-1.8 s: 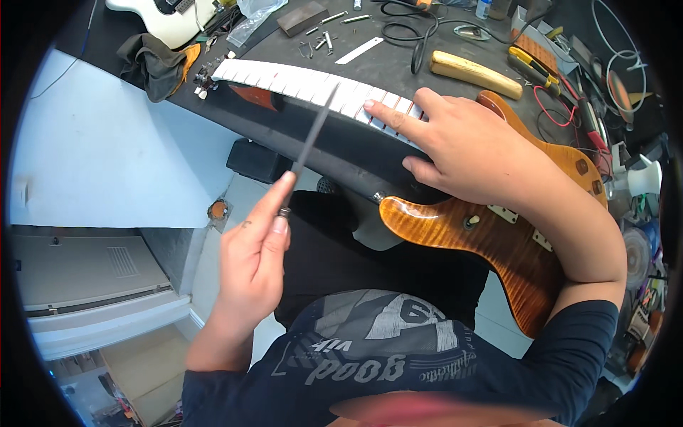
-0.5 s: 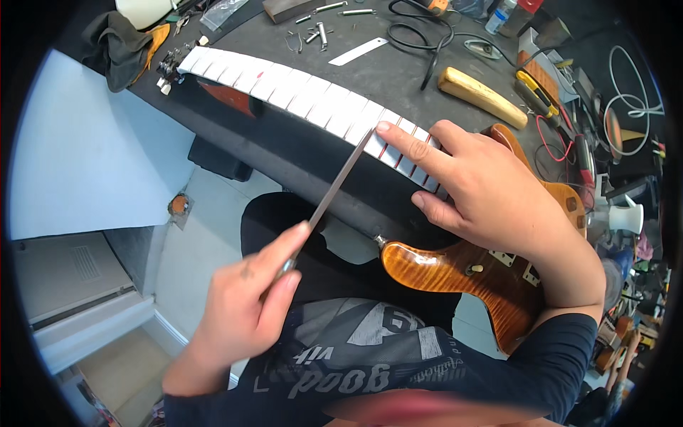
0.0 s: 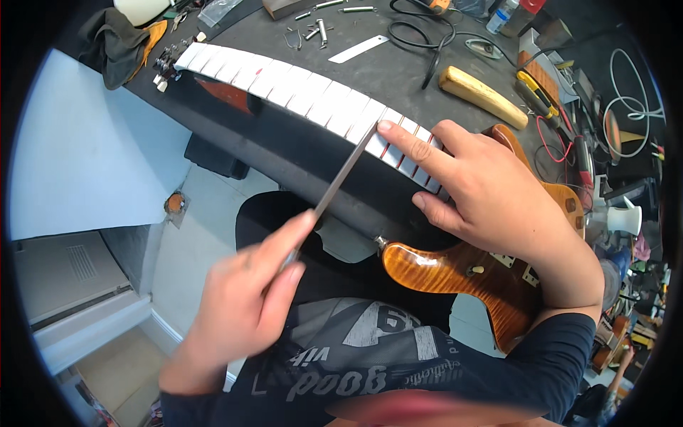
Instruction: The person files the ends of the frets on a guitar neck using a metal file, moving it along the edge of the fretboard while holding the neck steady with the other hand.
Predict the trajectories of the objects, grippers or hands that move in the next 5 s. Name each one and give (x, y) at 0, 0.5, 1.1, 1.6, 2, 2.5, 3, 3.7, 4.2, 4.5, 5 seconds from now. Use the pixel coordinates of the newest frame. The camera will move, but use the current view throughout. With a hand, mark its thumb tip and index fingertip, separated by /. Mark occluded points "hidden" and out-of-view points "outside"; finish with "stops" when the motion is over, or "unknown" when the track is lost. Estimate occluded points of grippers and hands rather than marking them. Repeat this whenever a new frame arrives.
long metal fret file: (336, 185) (343, 175) (377, 124) (382, 120) (353, 156) (367, 140) (317, 202) (325, 202) (330, 195) (383, 129) (385, 126)
left hand: (293, 258)/(312, 207) (299, 251)/(320, 197) (339, 177)/(364, 128) (332, 193)/(358, 140) (316, 230)/(333, 179) (325, 213)/(347, 158) (283, 287)/(288, 243) (292, 276)/(305, 229) (293, 273)/(306, 222) (334, 200)/(357, 150) (335, 200)/(358, 149)

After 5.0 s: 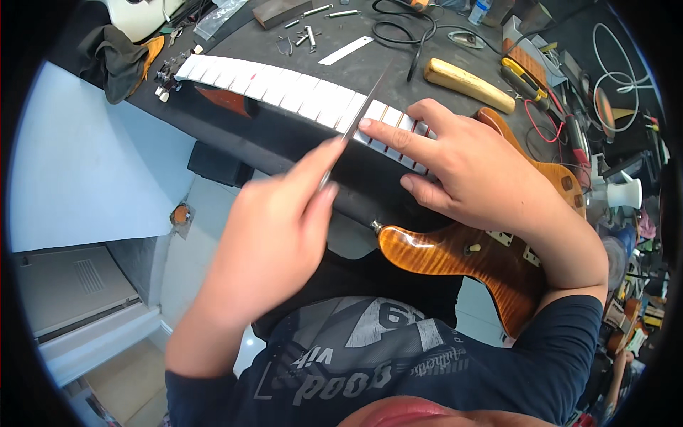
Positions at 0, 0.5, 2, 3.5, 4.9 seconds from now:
long metal fret file: (356, 121) (349, 134) (334, 159) (324, 150) (309, 197)
left hand: (316, 198)/(332, 146) (308, 216)/(323, 166) (302, 236)/(312, 185) (294, 221)/(310, 171) (284, 279)/(289, 230)

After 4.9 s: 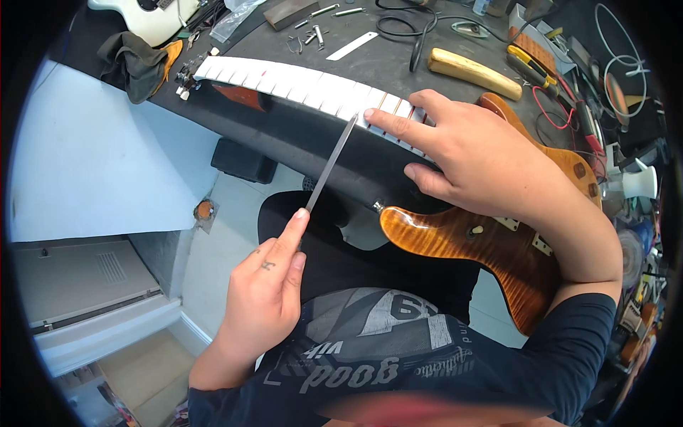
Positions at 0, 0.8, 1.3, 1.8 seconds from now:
long metal fret file: (324, 176) (361, 126) (354, 137) (341, 154)
left hand: (297, 253)/(304, 204) (320, 199)/(331, 155) (316, 206)/(326, 160) (315, 223)/(321, 177)

